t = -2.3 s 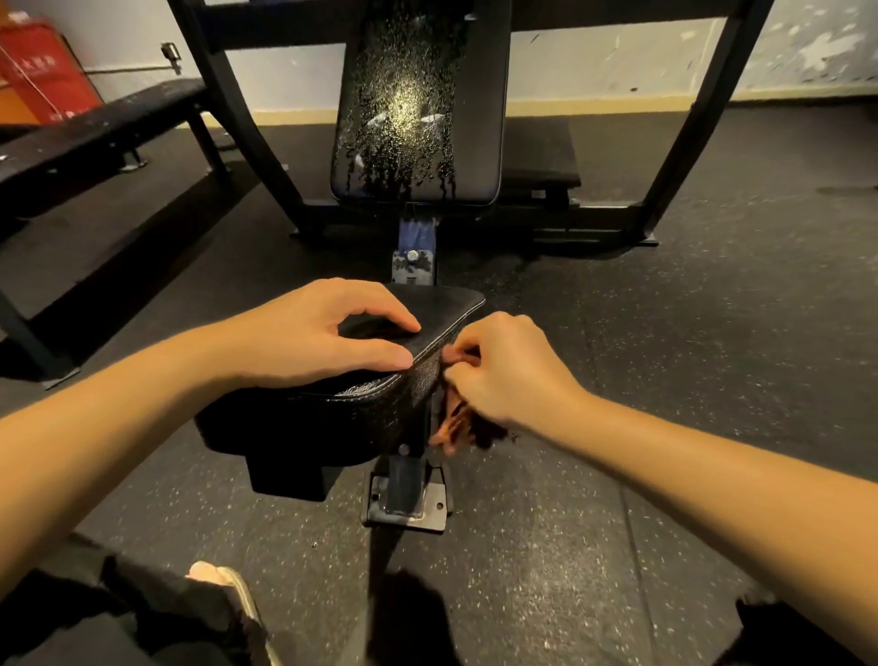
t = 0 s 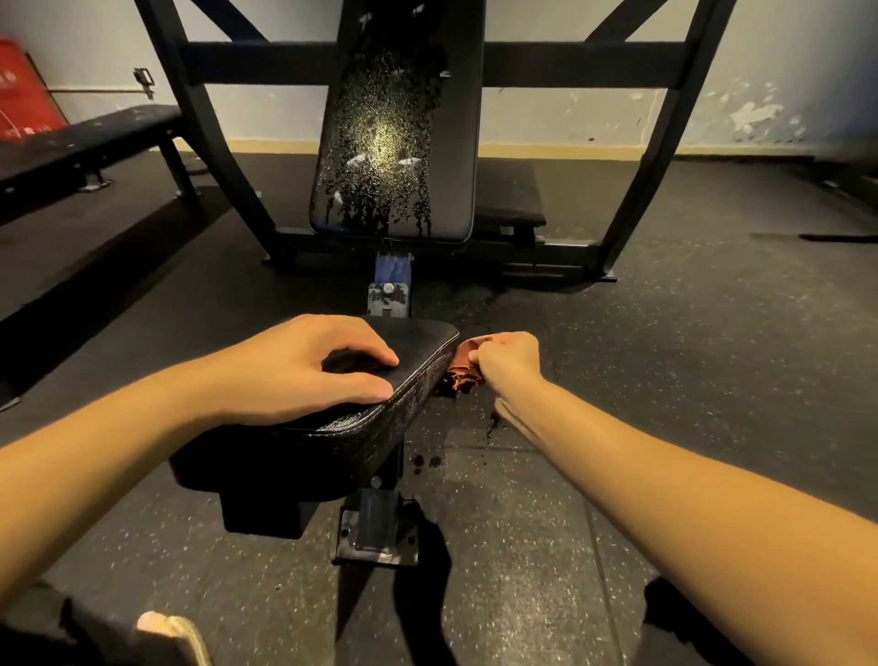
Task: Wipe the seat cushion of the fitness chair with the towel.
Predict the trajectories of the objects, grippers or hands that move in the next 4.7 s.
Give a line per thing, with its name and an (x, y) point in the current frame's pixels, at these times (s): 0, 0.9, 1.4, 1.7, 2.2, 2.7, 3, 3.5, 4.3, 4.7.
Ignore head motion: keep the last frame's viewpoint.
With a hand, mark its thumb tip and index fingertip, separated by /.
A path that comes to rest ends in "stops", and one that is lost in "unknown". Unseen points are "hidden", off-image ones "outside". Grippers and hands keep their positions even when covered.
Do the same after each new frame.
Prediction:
reddish-brown towel: (464, 368) (434, 400) (503, 383) (455, 374) (427, 407) (427, 408) (399, 436) (399, 444) (412, 427) (463, 366)
left hand: (391, 377)/(400, 360) (397, 383)/(408, 364) (384, 365)/(402, 365) (382, 365)/(397, 363) (382, 361)/(400, 364) (378, 360)/(402, 366) (376, 352)/(400, 368) (376, 357)/(397, 370) (384, 374)/(402, 363) (380, 376)/(400, 362)
right hand: (483, 361)/(470, 347) (457, 403)/(442, 370) (512, 368)/(497, 351) (466, 367)/(464, 357) (431, 393)/(441, 373) (424, 406)/(447, 389) (401, 428)/(428, 414) (406, 413)/(418, 405) (422, 401)/(429, 398) (469, 350)/(469, 352)

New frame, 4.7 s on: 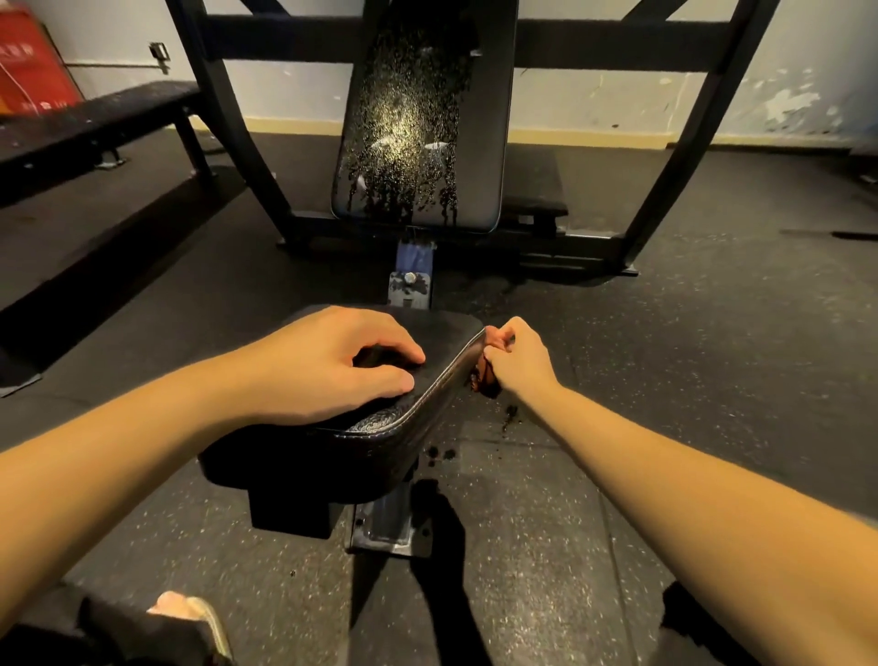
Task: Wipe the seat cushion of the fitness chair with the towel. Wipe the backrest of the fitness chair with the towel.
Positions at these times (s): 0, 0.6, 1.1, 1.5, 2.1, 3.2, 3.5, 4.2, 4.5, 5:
reddish-brown towel: (487, 361) (483, 483) (443, 472) (516, 369) (386, 321) (227, 217) (263, 150) (435, 181) (356, 138) (415, 128)
left hand: (414, 374)/(433, 359) (415, 378)/(437, 364) (397, 367)/(416, 353) (335, 389)/(352, 365) (320, 313)/(340, 304) (183, 224)/(219, 234) (238, 143)/(247, 166) (335, 142)/(349, 71) (333, 157)/(351, 83) (345, 168)/(358, 98)
right hand: (494, 345)/(495, 347) (478, 457)/(485, 444) (449, 466)/(445, 434) (524, 355)/(495, 328) (399, 333)/(385, 316) (233, 223)/(266, 181) (274, 131)/(301, 153) (441, 158)/(456, 161) (361, 124)/(367, 122) (414, 121)/(424, 120)

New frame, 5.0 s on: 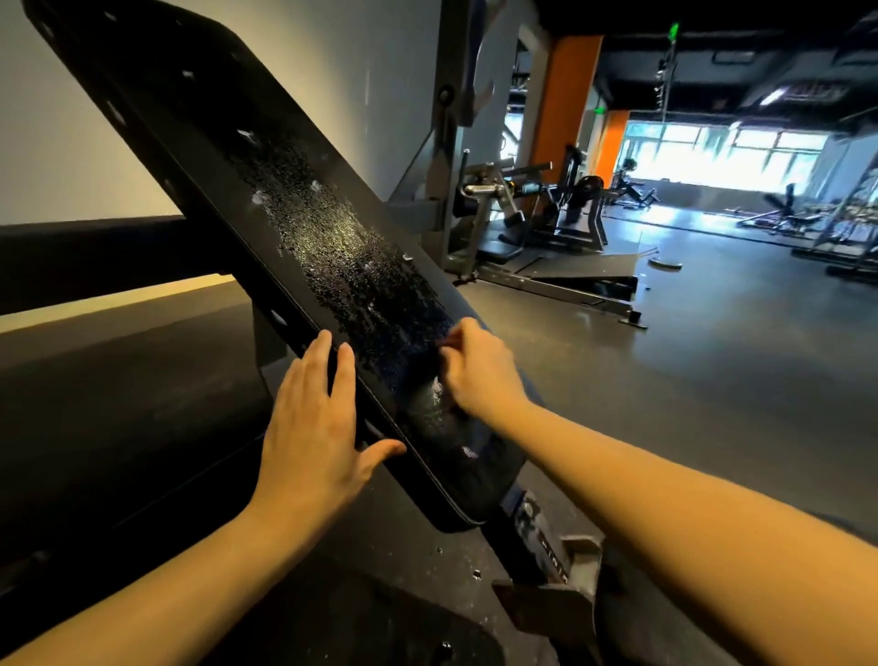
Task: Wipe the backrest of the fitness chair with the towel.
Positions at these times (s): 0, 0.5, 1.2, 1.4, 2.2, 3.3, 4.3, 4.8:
left hand: (397, 457)/(342, 352) (402, 448)/(343, 354) (415, 445)/(347, 350) (416, 446)/(349, 347) (424, 446)/(347, 351) (418, 449)/(351, 352) (374, 385)/(299, 307) (381, 389)/(297, 305)
right hand: (445, 348)/(452, 341) (490, 336)/(493, 334) (465, 366)/(463, 366) (496, 347)/(500, 351) (525, 377)/(527, 381) (470, 313)/(475, 318) (472, 304)/(478, 310) (472, 304)/(478, 311)

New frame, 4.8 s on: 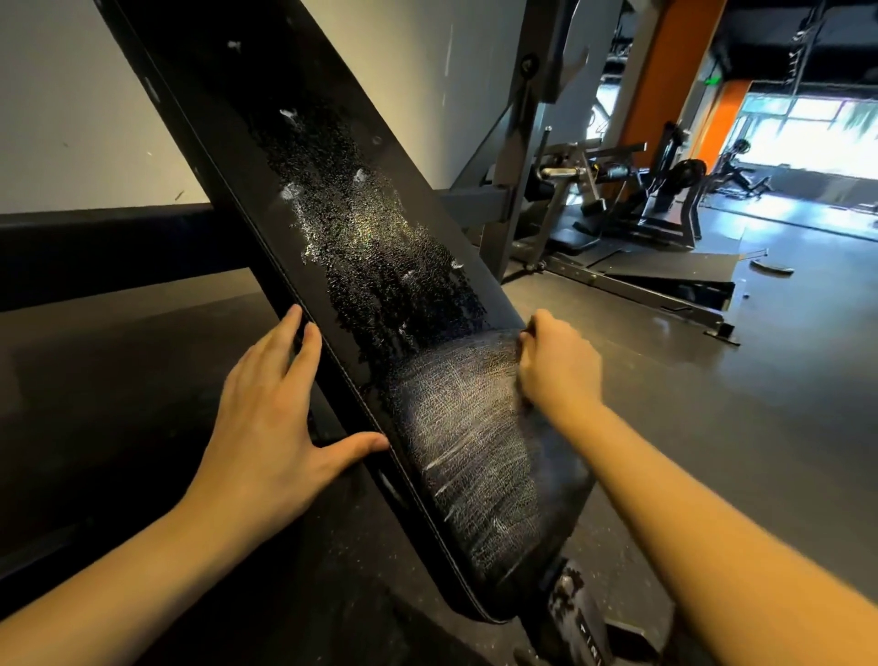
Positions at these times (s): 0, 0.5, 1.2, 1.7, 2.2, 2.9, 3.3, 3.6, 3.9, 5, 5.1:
left hand: (397, 441)/(316, 323) (395, 441)/(315, 327) (388, 439)/(313, 322) (390, 440)/(314, 322) (391, 441)/(317, 323) (386, 443)/(319, 329) (351, 389)/(308, 319) (346, 369)/(292, 274) stops
right hand: (528, 328)/(534, 336) (590, 401)/(595, 412) (445, 493)/(443, 483) (484, 454)/(481, 449) (548, 360)/(551, 364) (385, 338)/(392, 335) (422, 285)/(429, 289) (483, 246)/(492, 255) (354, 295)/(358, 293) (474, 358)/(476, 362) (515, 318)/(521, 328)

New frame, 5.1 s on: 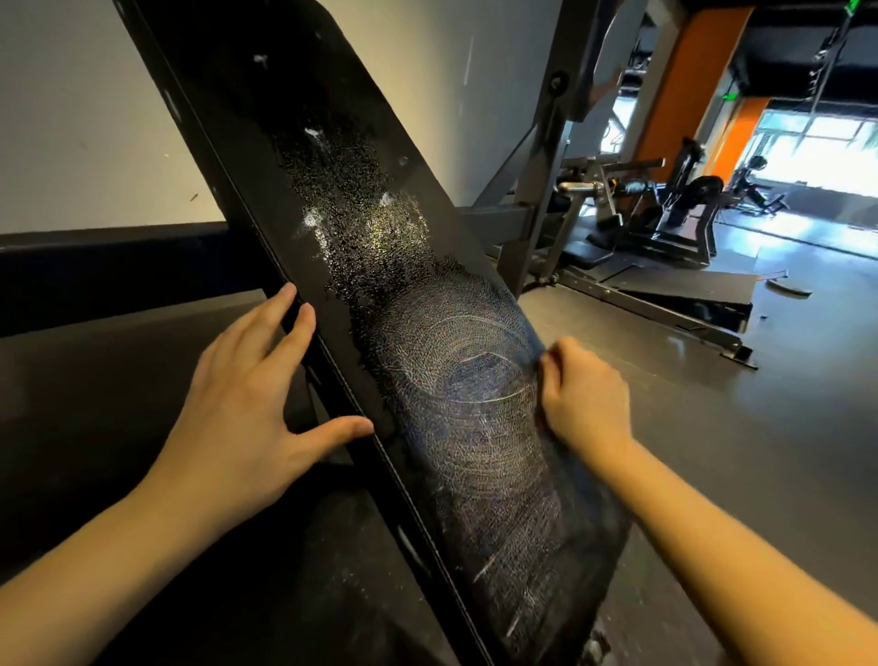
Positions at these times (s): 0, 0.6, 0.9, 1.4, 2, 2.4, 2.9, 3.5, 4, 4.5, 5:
left hand: (372, 423)/(313, 308) (378, 422)/(311, 311) (376, 424)/(310, 312) (372, 421)/(310, 310) (373, 426)/(309, 312) (369, 426)/(312, 315) (332, 375)/(304, 294) (353, 375)/(298, 283) (350, 390)/(302, 281) (348, 386)/(301, 279) (281, 244)/(254, 174)
right hand: (544, 357)/(549, 367) (547, 349)/(552, 360) (375, 351)/(383, 352) (438, 301)/(448, 309) (431, 317)/(441, 324) (518, 311)/(526, 320) (522, 314)/(530, 324) (491, 289)/(500, 297) (504, 293)/(513, 301) (497, 263)/(507, 268) (470, 255)/(482, 260)

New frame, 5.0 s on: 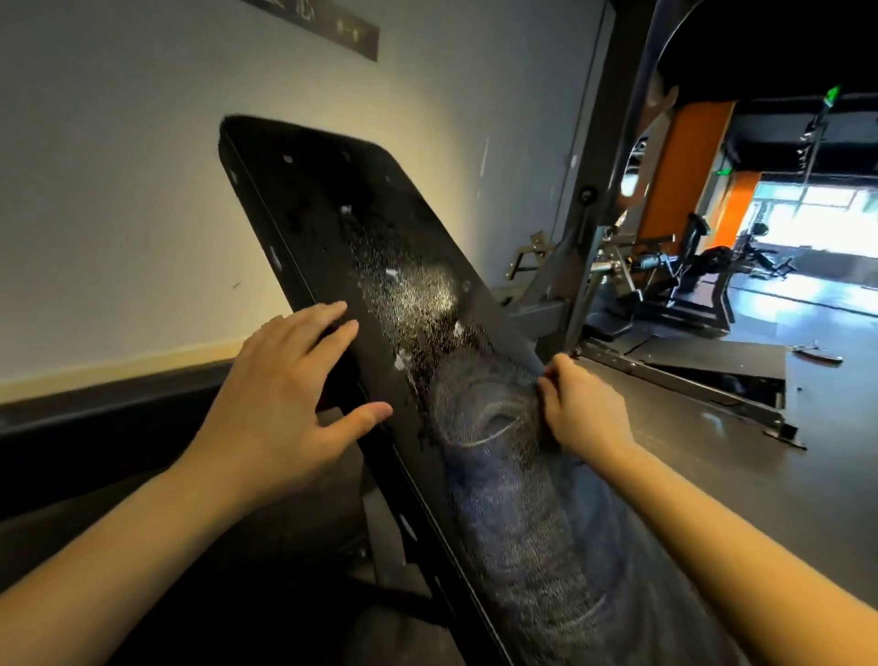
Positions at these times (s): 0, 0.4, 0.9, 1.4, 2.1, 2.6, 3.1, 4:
left hand: (390, 406)/(355, 327) (376, 408)/(347, 311) (375, 405)/(346, 314) (375, 405)/(347, 313) (375, 409)/(348, 311) (382, 410)/(347, 310) (398, 427)/(352, 308) (405, 441)/(355, 305)
right hand: (539, 378)/(549, 381) (447, 425)/(447, 422) (401, 378)/(406, 377) (368, 353)/(372, 355) (462, 401)/(467, 404) (413, 423)/(416, 420) (402, 344)/(407, 348) (552, 398)/(559, 405)

